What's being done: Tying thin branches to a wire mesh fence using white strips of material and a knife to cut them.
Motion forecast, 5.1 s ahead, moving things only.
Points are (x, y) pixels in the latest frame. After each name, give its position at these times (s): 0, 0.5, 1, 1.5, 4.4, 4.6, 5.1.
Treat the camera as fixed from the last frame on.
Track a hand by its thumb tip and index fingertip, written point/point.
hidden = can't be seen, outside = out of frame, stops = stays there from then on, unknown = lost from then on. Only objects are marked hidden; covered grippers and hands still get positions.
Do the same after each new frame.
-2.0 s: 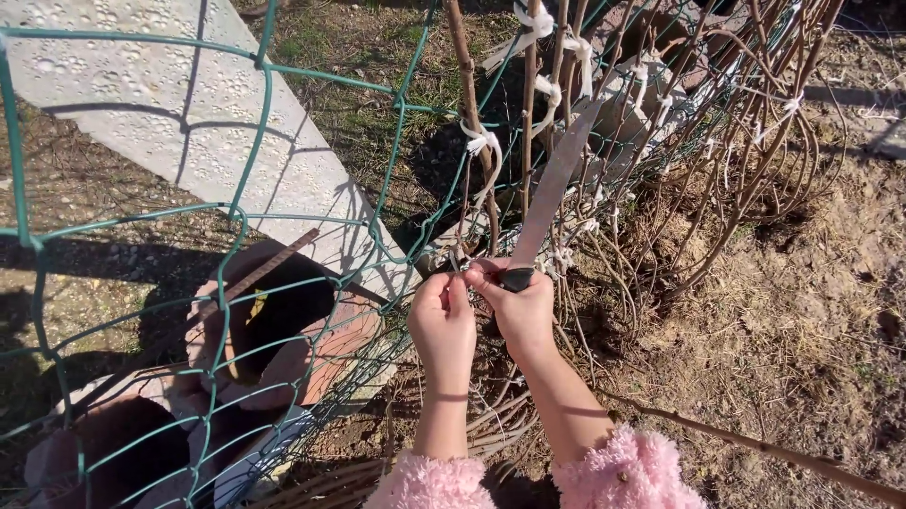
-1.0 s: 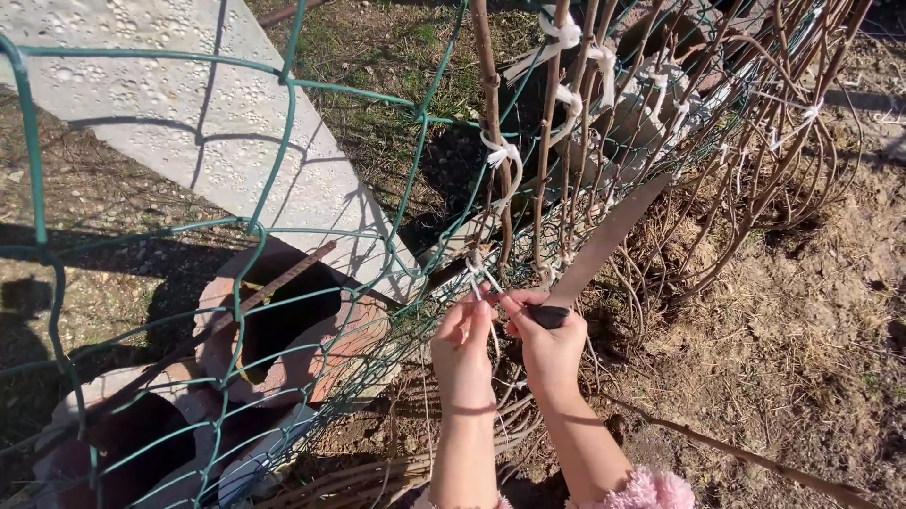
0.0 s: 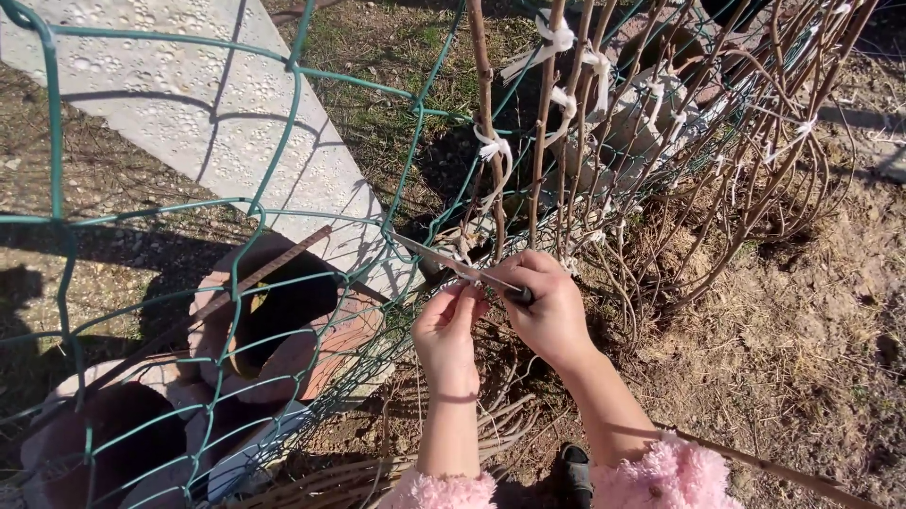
black-handled knife: (467, 270) (516, 219) (521, 189) (517, 198) hidden (536, 303) (475, 231)
right hand: (497, 283)/(492, 285) (486, 277)/(484, 279) (469, 270)/(484, 253) (473, 274)/(485, 283) unknown

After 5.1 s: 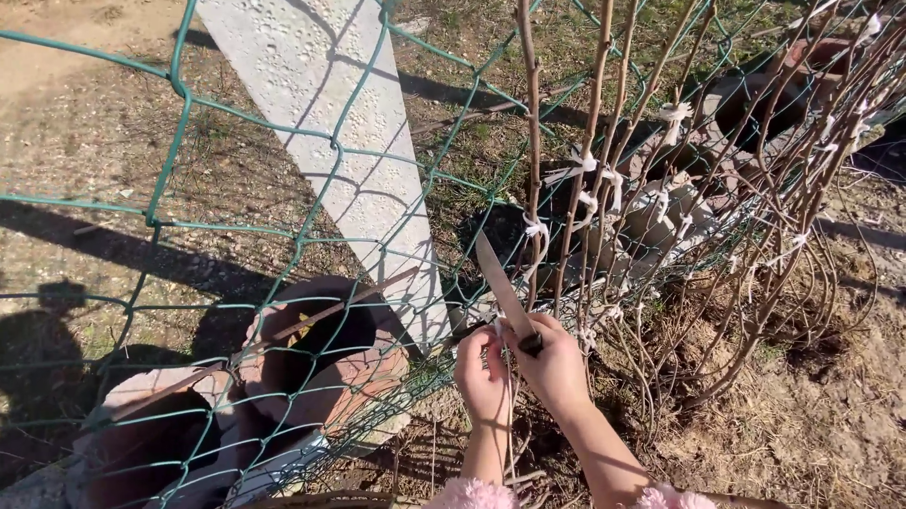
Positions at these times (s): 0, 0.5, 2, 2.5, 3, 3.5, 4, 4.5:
black-handled knife: (505, 294) (572, 318) (527, 308) (519, 343) (538, 376) (527, 372) (509, 363) (508, 364)
left hand: (498, 340)/(497, 334) (491, 344)/(489, 331) (505, 329)/(499, 331) (490, 338)/(507, 346) (494, 342)/(511, 351) (494, 364)/(501, 378) (486, 356)/(495, 373) (483, 355)/(490, 372)
right hand: (507, 338)/(506, 332) (549, 362)/(558, 363) (536, 340)/(542, 340) (529, 374)/(533, 366) (567, 429)/(580, 422) (553, 409)/(561, 394) (536, 395)/(545, 397) (530, 392)/(534, 383)

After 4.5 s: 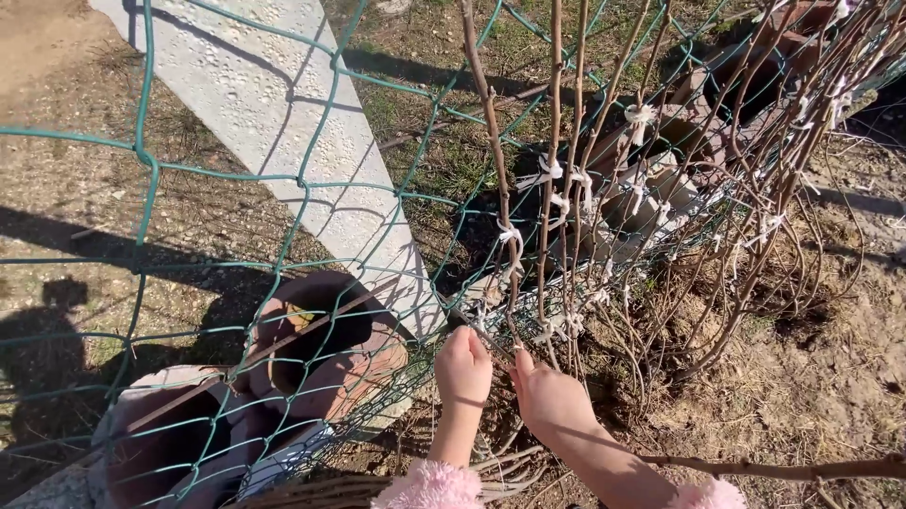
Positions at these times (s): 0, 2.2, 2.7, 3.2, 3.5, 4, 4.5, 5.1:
black-handled knife: (495, 346) hidden hidden (614, 366) (522, 346) (495, 354) (501, 360) (489, 362)
short white tying strip: hidden hidden hidden (568, 387) (509, 356) (479, 349) (487, 364) (497, 382)
long thin brown branch: (764, 469) (492, 316) (399, 353) (407, 323) (411, 320) (412, 319) (416, 324) (418, 331)
left hand: (472, 338)/(479, 354) (617, 433)/(604, 431) (536, 404)/(528, 403) (492, 373)/(485, 370) (491, 364)/(482, 361) (493, 360)/(453, 338) (490, 366)/(464, 363) (490, 375)/(506, 385)

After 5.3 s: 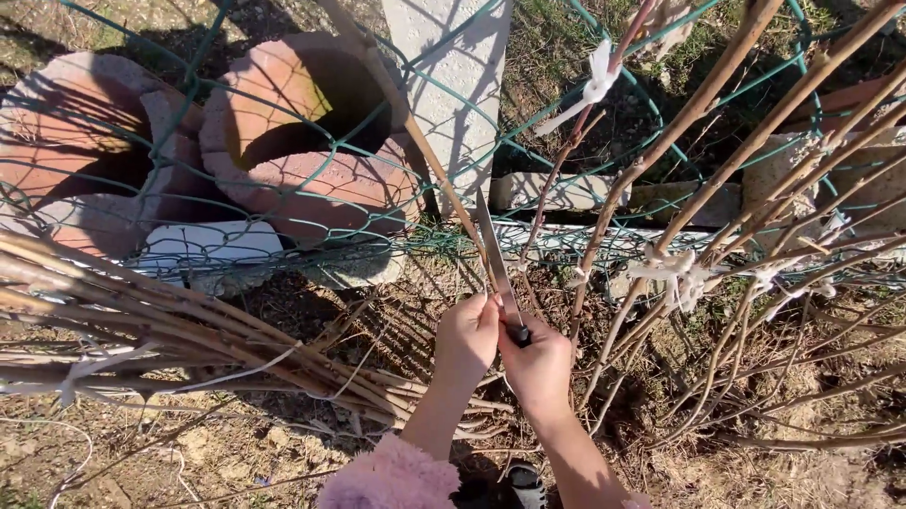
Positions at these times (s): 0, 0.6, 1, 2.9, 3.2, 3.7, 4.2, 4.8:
black-handled knife: (498, 271) (490, 253) (497, 253) hidden hidden hidden hidden hidden
short white tying strip: (497, 300) (495, 302) (493, 304) (512, 310) (516, 310) (500, 282) (501, 285) (499, 275)
long thin brown branch: (429, 156) (427, 154) (427, 153) (395, 164) (400, 170) (394, 170) (404, 170) (403, 170)
left hand: (490, 304)/(485, 333) (509, 310)/(508, 317) (489, 326)/(505, 312) (499, 284)/(505, 300) (505, 284)/(511, 299) (503, 287)/(508, 306) (501, 291)/(507, 308) (490, 296)/(500, 306)
right hand: (495, 324)/(494, 327) (488, 302)/(496, 302) (492, 305)/(495, 304) (559, 484)/(562, 461) (521, 333)/(534, 316) (506, 278)/(516, 280) (502, 278)/(502, 279) (500, 270)/(500, 269)

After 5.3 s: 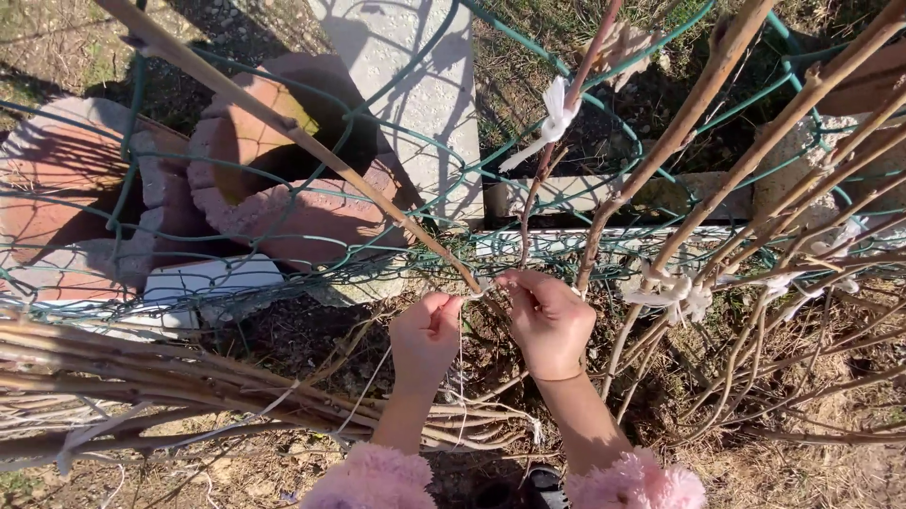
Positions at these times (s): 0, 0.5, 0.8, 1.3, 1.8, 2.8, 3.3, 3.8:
short white tying strip: (478, 291) (480, 287) (485, 300) (488, 308) (492, 309) (486, 300) (485, 299) (496, 306)
long thin brown branch: (361, 184) (334, 186) (357, 203) (377, 204) (385, 204) (400, 197) (399, 187) (403, 181)
left hand: (458, 302)/(463, 312) (446, 296)/(444, 301) (465, 319)/(481, 329) (490, 320)/(499, 322) (497, 324)/(488, 316) (493, 310)/(495, 312) stops
right hand: (506, 277)/(505, 280) (521, 283)/(526, 279) (525, 326)/(527, 321) (499, 353)/(515, 335) (521, 329)/(508, 327) (493, 315)/(494, 307) (471, 314)/(483, 297) (536, 344)/(527, 344)

